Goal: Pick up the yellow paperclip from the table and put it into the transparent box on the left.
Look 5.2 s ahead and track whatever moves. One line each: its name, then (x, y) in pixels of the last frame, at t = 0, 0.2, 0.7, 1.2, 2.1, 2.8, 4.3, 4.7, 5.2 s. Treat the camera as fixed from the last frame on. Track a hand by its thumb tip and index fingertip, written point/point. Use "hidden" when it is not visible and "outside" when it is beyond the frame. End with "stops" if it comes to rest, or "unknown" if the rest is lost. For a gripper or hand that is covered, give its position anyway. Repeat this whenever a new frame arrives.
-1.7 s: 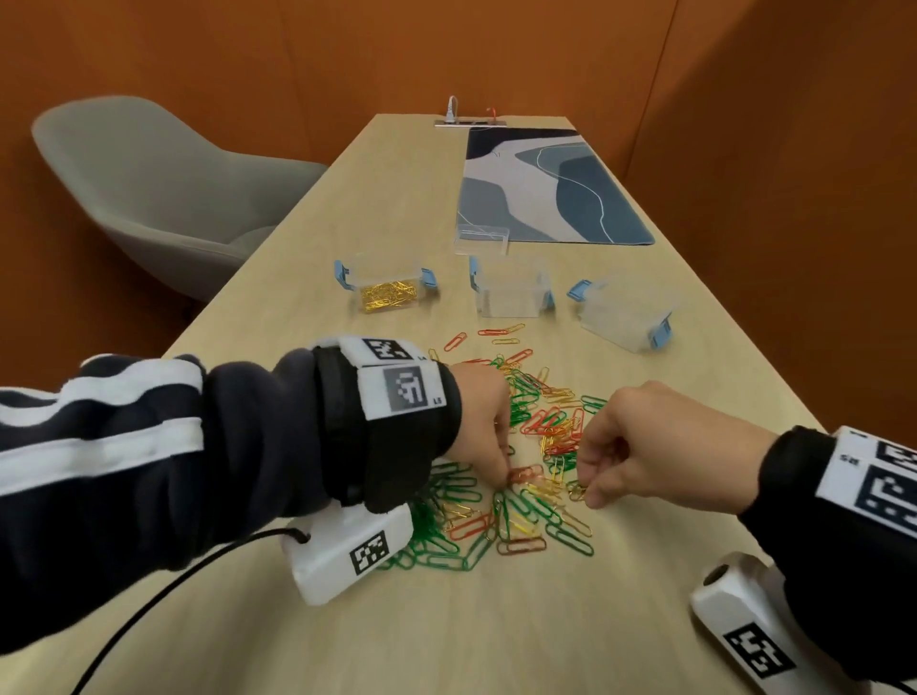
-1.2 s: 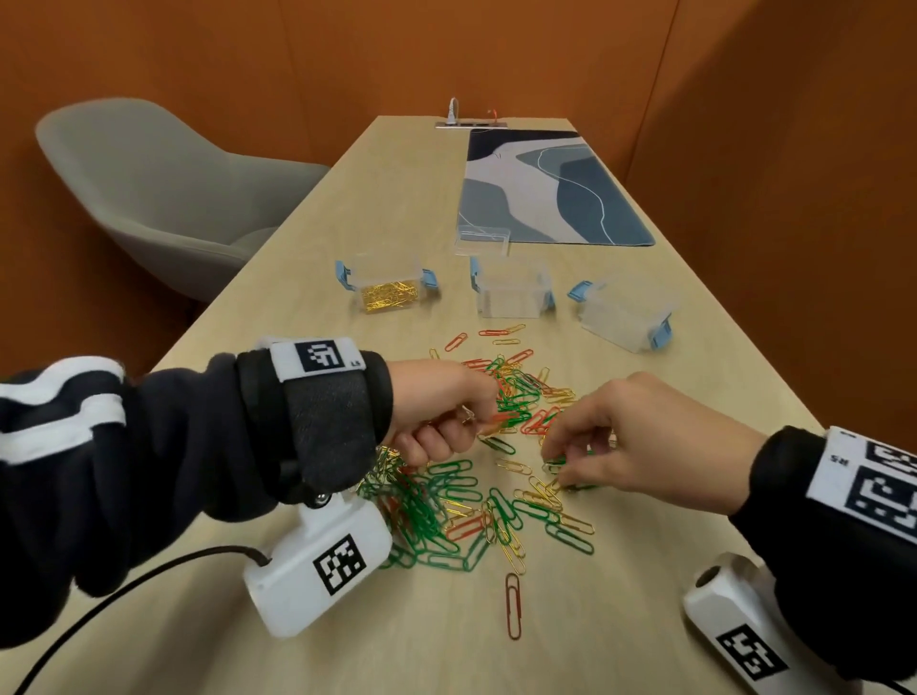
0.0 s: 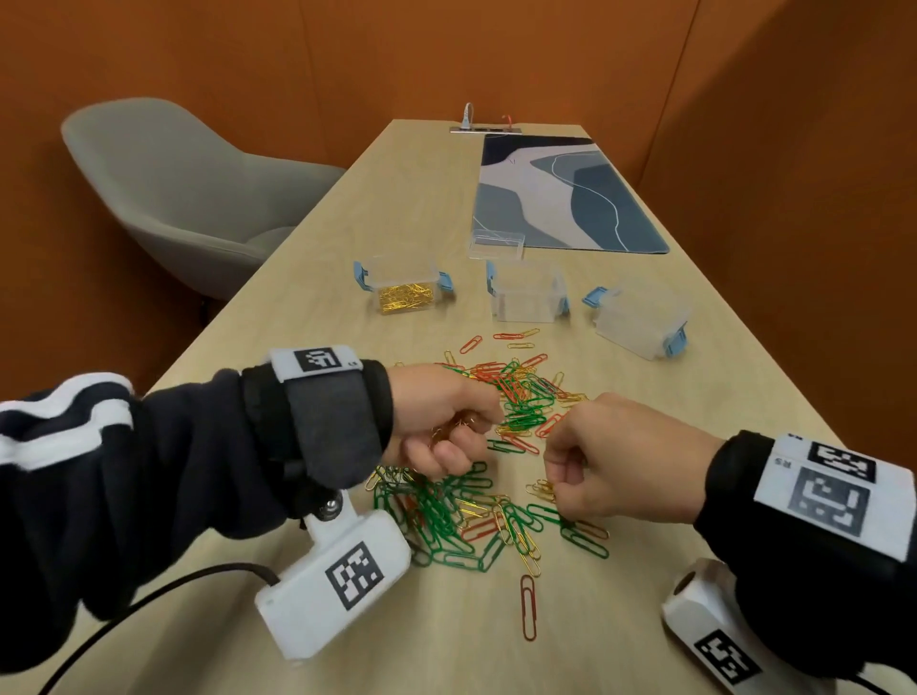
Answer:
bunch of yellow paperclips: (461, 424) (452, 428) (467, 432) (481, 437) hidden hidden (426, 289) (405, 292) hidden
left hand: (497, 422)/(475, 418) (486, 434)/(479, 435) (503, 496)/(496, 490) (531, 416)/(513, 434) (575, 497)/(572, 479) (500, 407)/(483, 425) (453, 267)/(444, 279) (417, 196)/(430, 235) (477, 398)/(474, 388)
right hand: (550, 494)/(554, 497) (561, 476)/(573, 482) (564, 489)/(564, 488) (523, 440)/(527, 443) (565, 436)/(553, 417) (578, 479)/(581, 473) (591, 413)/(603, 416) (589, 456)/(585, 414) (540, 411)/(525, 393)

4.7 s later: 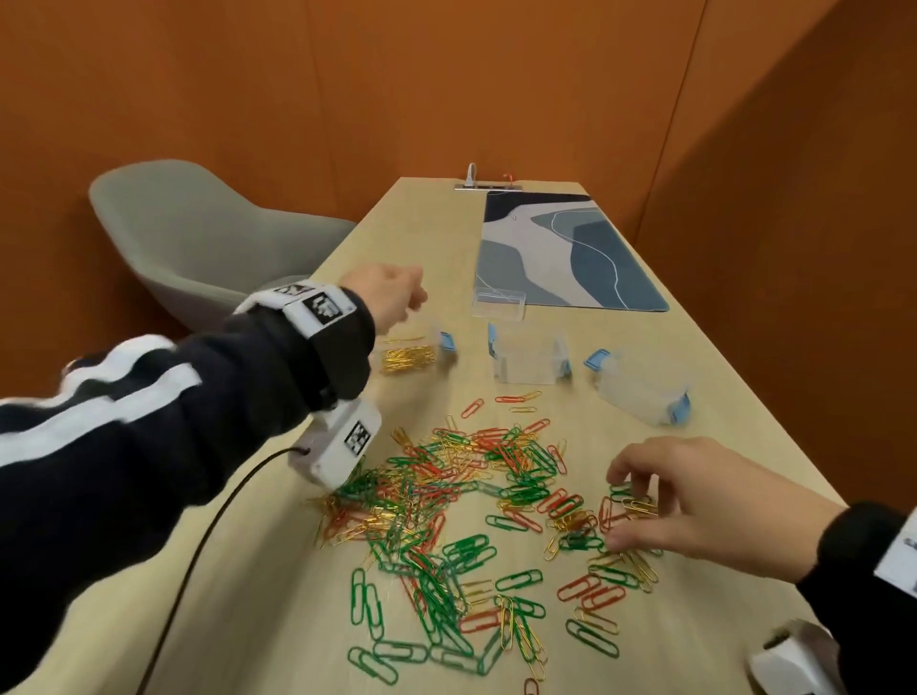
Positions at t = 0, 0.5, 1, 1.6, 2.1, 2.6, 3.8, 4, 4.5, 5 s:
left hand: (420, 268)/(432, 303) (477, 471)/(475, 458) (481, 444)/(485, 443) (483, 480)/(489, 461) (475, 461)/(483, 449) (465, 460)/(465, 456) (479, 461)/(491, 448) (470, 481)/(486, 459) (465, 478)/(461, 470) (458, 444)/(475, 462)
right hand: (594, 541)/(589, 490) (542, 489)/(527, 466) (515, 473)/(515, 462) (499, 484)/(490, 459) (506, 467)/(496, 457) (518, 482)/(524, 491) (505, 462)/(490, 451) (496, 474)/(486, 458) (499, 493)/(499, 501) (516, 479)/(503, 483)

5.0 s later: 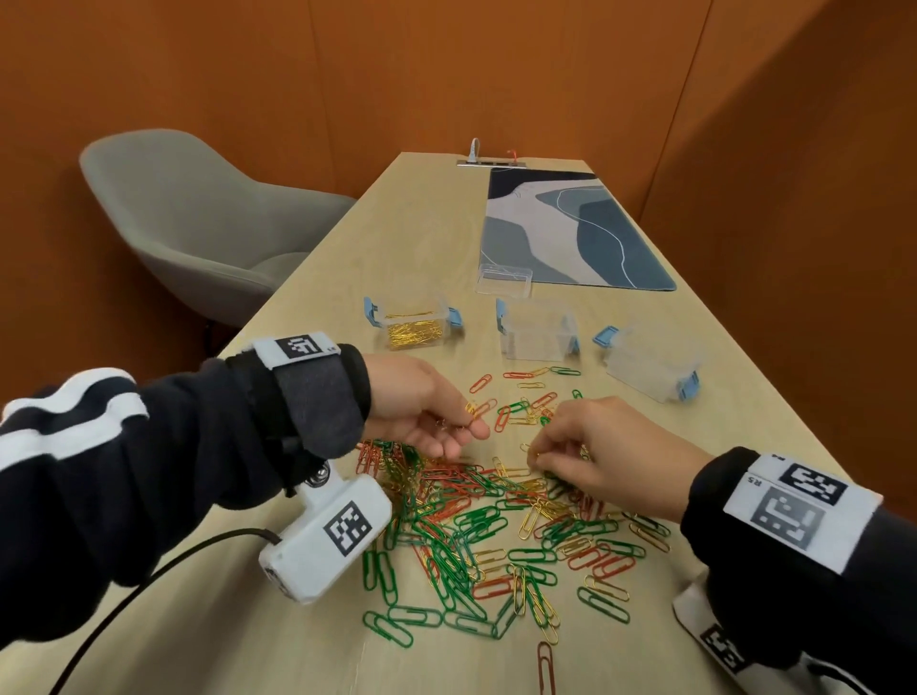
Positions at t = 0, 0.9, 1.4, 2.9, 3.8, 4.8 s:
left hand: (469, 417)/(487, 434) (478, 417)/(495, 415) (511, 440)/(508, 444) (476, 405)/(455, 418) (449, 277)/(432, 296) (459, 374)/(471, 377)
right hand: (527, 451)/(513, 455) (516, 482)/(522, 488) (539, 458)/(520, 450) (555, 450)/(557, 459) (588, 423)/(577, 430) (585, 406)/(557, 400)

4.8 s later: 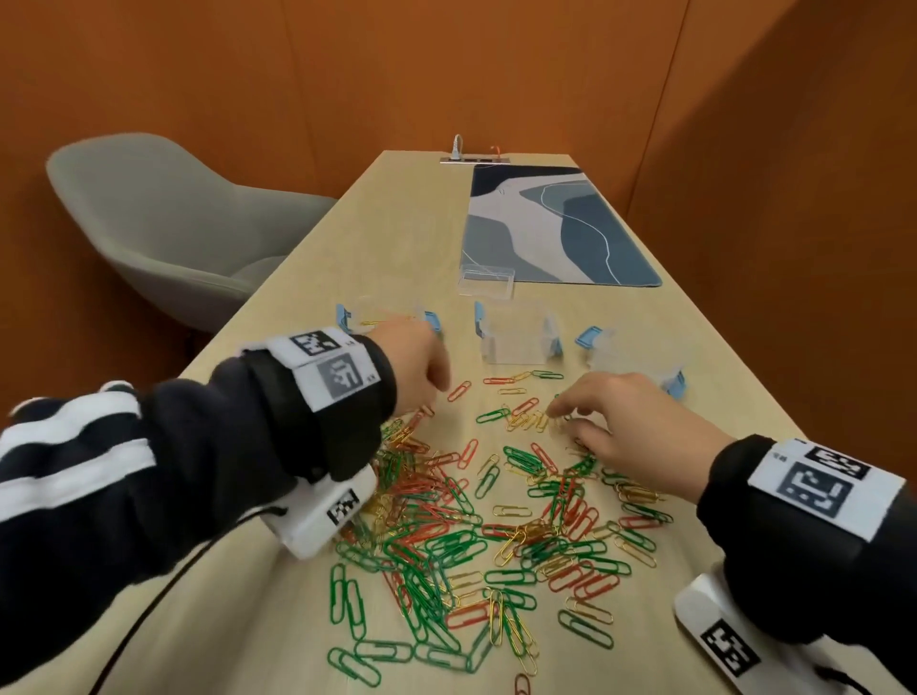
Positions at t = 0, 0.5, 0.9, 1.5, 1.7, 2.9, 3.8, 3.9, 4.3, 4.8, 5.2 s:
bunch of yellow paperclips: hidden hidden hidden hidden hidden hidden hidden hidden hidden (460, 459) (495, 512)
left hand: (435, 383)/(449, 385) (507, 376)/(509, 369) (517, 403)/(518, 391) (480, 395)/(473, 393) (475, 392)/(480, 376) (494, 391)/(488, 405) (460, 379)/(456, 383) (483, 404)/(477, 403) (499, 441)/(484, 435) (515, 450)/(489, 448) (530, 566)/(532, 525)
right hand: (566, 413)/(538, 407) (537, 420)/(543, 404) (534, 439)/(534, 412) (538, 432)/(512, 414) (533, 437)/(514, 414) (539, 426)/(548, 439) (529, 450)/(519, 423) (519, 463)/(512, 431) (543, 441)/(542, 449) (556, 523)/(550, 502) (535, 585)/(531, 544)

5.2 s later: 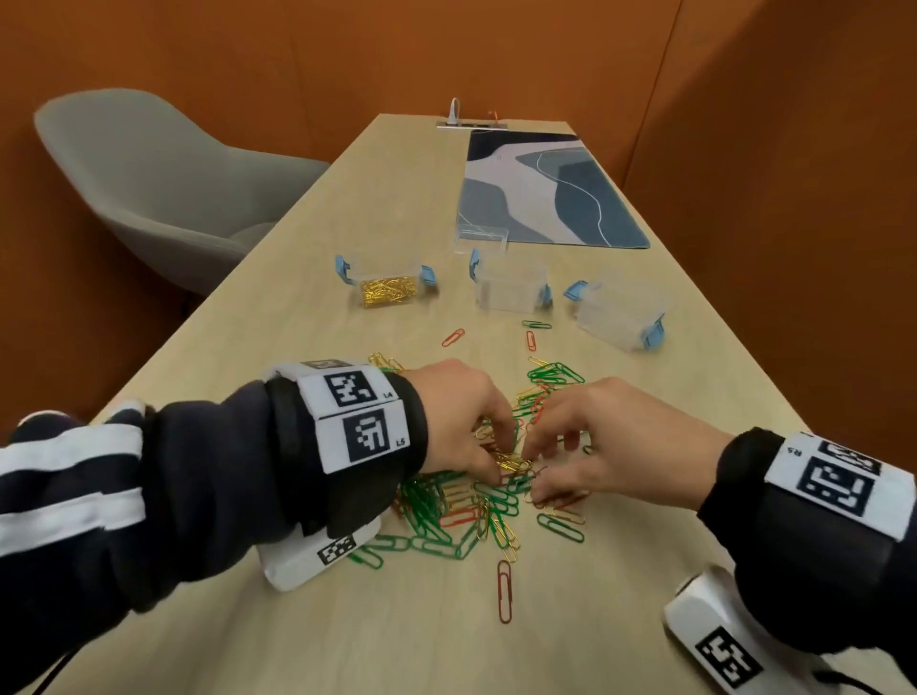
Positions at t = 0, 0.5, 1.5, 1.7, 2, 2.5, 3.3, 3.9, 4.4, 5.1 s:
bunch of yellow paperclips: (484, 434) (468, 437) (426, 445) (429, 446) (434, 449) (443, 452) (456, 461) (465, 468) (392, 280) hidden
left hand: (514, 478)/(517, 447) (516, 467)/(512, 451) (504, 420)/(460, 436) (494, 526)/(499, 508) (485, 480)/(480, 481) (501, 425)/(461, 427) (519, 538)/(507, 520) (498, 439)/(493, 452) (400, 273)/(395, 279) (446, 360)/(450, 356)
right hand: (518, 491)/(516, 461) (524, 471)/(523, 463) (531, 467)/(545, 479) (555, 461)/(551, 465) (566, 508)/(552, 509) (555, 487)/(547, 495) (547, 494)/(547, 504) (496, 462)/(500, 461) (512, 566)/(503, 535) (502, 549)/(487, 535)

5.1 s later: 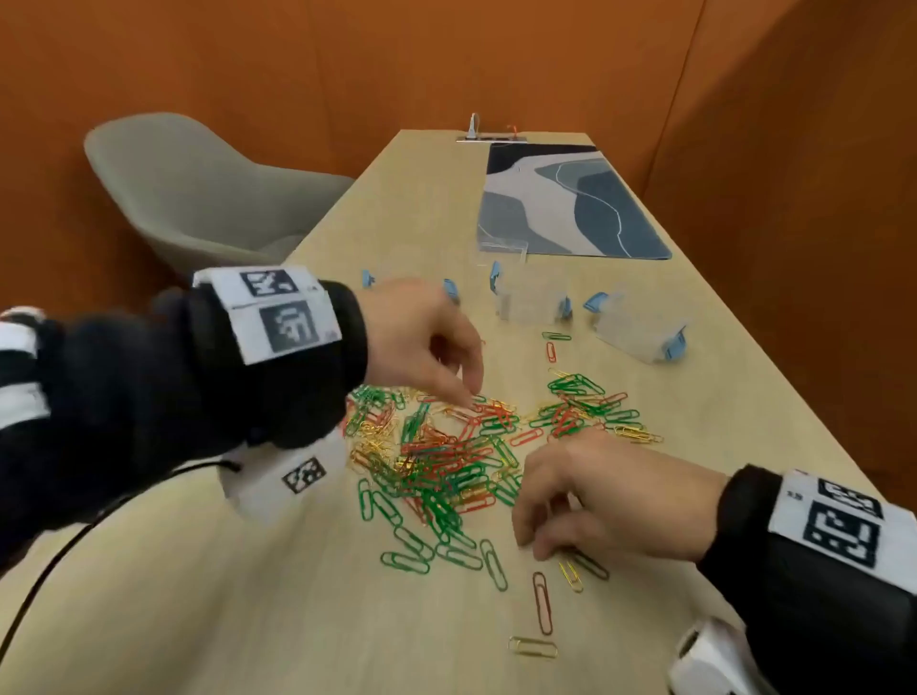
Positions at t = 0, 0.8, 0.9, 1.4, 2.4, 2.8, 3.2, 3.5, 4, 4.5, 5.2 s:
yellow paperclip: (533, 648) (505, 598) (477, 571) (468, 561) (425, 451) hidden hidden hidden hidden hidden hidden
left hand: (468, 372)/(472, 368) (521, 578)/(538, 570) (489, 565)/(499, 550) (476, 541)/(479, 533) (428, 420)/(446, 448) (362, 349)/(343, 385) (386, 455)/(408, 412) (389, 448)/(406, 413) (401, 447)/(397, 440) (355, 378)/(326, 388) (391, 436)/(359, 447)
right hand: (522, 558)/(508, 545) (552, 579)/(531, 581) (542, 570)/(525, 571) (543, 568)/(547, 566) (421, 425)/(417, 420) (409, 471)/(385, 442) (420, 472)/(410, 443) (407, 450)/(414, 447) (418, 470)/(426, 468) (446, 419)/(443, 424) (400, 463)/(414, 440)

